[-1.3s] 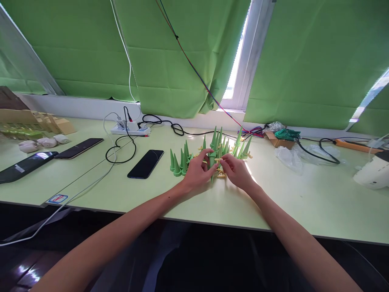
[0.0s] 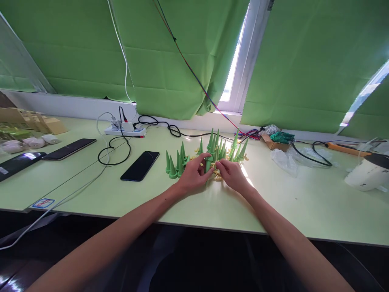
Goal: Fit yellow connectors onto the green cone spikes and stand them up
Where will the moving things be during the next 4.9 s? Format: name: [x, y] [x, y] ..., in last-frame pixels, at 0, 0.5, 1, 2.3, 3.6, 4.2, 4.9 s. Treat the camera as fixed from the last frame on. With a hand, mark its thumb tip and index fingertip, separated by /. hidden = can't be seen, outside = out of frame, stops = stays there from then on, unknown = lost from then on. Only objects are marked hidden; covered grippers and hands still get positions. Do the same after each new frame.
right hand: [217, 162]/[224, 173] [216, 163]/[224, 174] [215, 166]/[215, 166] [217, 162]/[219, 169] [217, 160]/[225, 174] [216, 161]/[219, 169] [215, 165]/[218, 167]

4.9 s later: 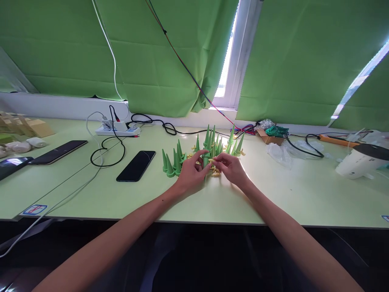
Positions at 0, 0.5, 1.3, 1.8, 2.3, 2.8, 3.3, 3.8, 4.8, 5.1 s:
yellow connector: [211, 161] [211, 160] [212, 159] [212, 158] [212, 160] [213, 159] [213, 161] [215, 162] [210, 154] [206, 151]
left hand: [212, 164]/[210, 153] [213, 163]/[209, 153] [212, 163]/[208, 152] [212, 163]/[208, 152] [212, 166]/[211, 154] [213, 163]/[210, 152] [213, 166]/[212, 155] [212, 168]/[213, 156] [210, 160]/[202, 151] [209, 158]/[198, 155]
right hand: [212, 162]/[215, 163] [212, 162]/[213, 162] [215, 157]/[216, 165] [214, 160]/[213, 160] [216, 157]/[219, 168] [213, 159]/[215, 161] [215, 158]/[221, 168] [216, 156]/[223, 170] [213, 160]/[214, 168] [209, 166]/[212, 164]

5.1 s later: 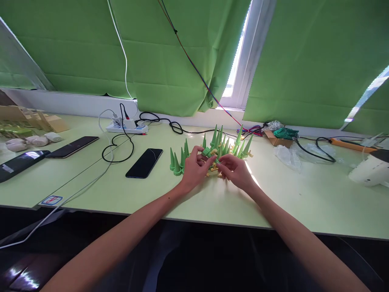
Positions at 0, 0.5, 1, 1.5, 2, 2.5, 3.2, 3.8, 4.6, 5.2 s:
green cone spike: [211, 156] [226, 151] [243, 159] [242, 162] [244, 159] [246, 157] stops
green cone spike: [177, 165] [177, 165] [177, 165] [177, 165] [177, 165] [177, 165] [177, 165] [177, 165] [177, 163] [199, 153]
left hand: [216, 158]/[206, 154] [219, 161]/[215, 159] [222, 172]/[217, 180] [223, 172]/[212, 181] [222, 172]/[211, 182] [213, 161]/[211, 162] [212, 162]/[212, 163] [195, 146]/[196, 146] [180, 167]/[175, 171] [204, 157]/[194, 163]
right hand: [216, 165]/[219, 164] [238, 143]/[241, 147] [241, 152]/[248, 159] [242, 155]/[242, 157] [228, 156]/[229, 159] [228, 159]/[229, 163] [230, 165]/[228, 168] [223, 165]/[222, 169] stops

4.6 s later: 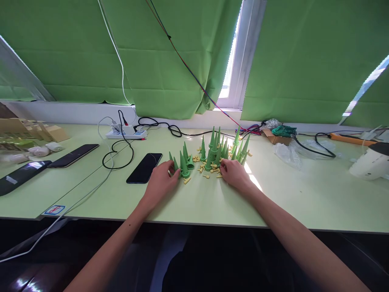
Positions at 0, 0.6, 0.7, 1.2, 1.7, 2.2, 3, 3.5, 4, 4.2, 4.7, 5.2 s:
green cone spike: [176, 167] [197, 156] [208, 157] [213, 166] [215, 168] [215, 168] [215, 167] [214, 168] stops
left hand: [180, 170]/[175, 175] [203, 160]/[193, 166] [213, 161]/[203, 166] [217, 172]/[207, 176] [219, 174]/[209, 178] [219, 174]/[209, 178] [219, 174]/[209, 177] [218, 173]/[209, 177] [217, 174]/[208, 178] [217, 174]/[208, 178] [214, 176]/[211, 178] [215, 174]/[215, 169]
right hand: [223, 167]/[222, 170] [222, 165]/[222, 169] [222, 163]/[223, 167] [221, 170]/[221, 170] [221, 170]/[222, 171] [221, 170]/[223, 171] [221, 169]/[223, 170] [221, 167]/[224, 168] [218, 168]/[220, 169] [216, 167]/[219, 169] [215, 173]/[219, 173] [215, 171]/[220, 172]

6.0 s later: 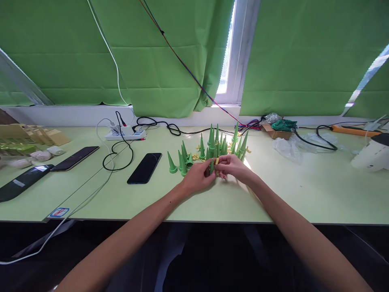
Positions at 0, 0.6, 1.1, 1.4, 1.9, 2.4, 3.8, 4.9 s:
left hand: [215, 172]/[218, 167] [216, 172]/[218, 169] [215, 172]/[218, 164] [214, 170]/[217, 161] [213, 167]/[214, 160] [214, 163]/[211, 165] [213, 161]/[211, 163] [212, 160]/[213, 163]
right hand: [213, 168]/[218, 169] [214, 164]/[215, 168] [214, 163]/[217, 171] [214, 163]/[216, 169] [217, 158]/[218, 166] [219, 159]/[218, 165] [218, 159]/[219, 164] [216, 158]/[219, 166]

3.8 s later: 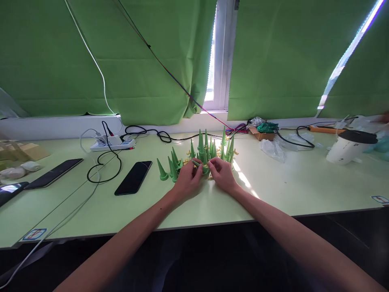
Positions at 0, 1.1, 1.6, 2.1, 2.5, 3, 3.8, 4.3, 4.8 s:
right hand: [208, 163]/[209, 168] [205, 163]/[210, 170] [206, 163]/[211, 171] [206, 161]/[214, 173] [203, 166]/[204, 170] [204, 164]/[213, 174] [203, 165]/[212, 176] [204, 164]/[209, 176] [207, 161]/[215, 174]

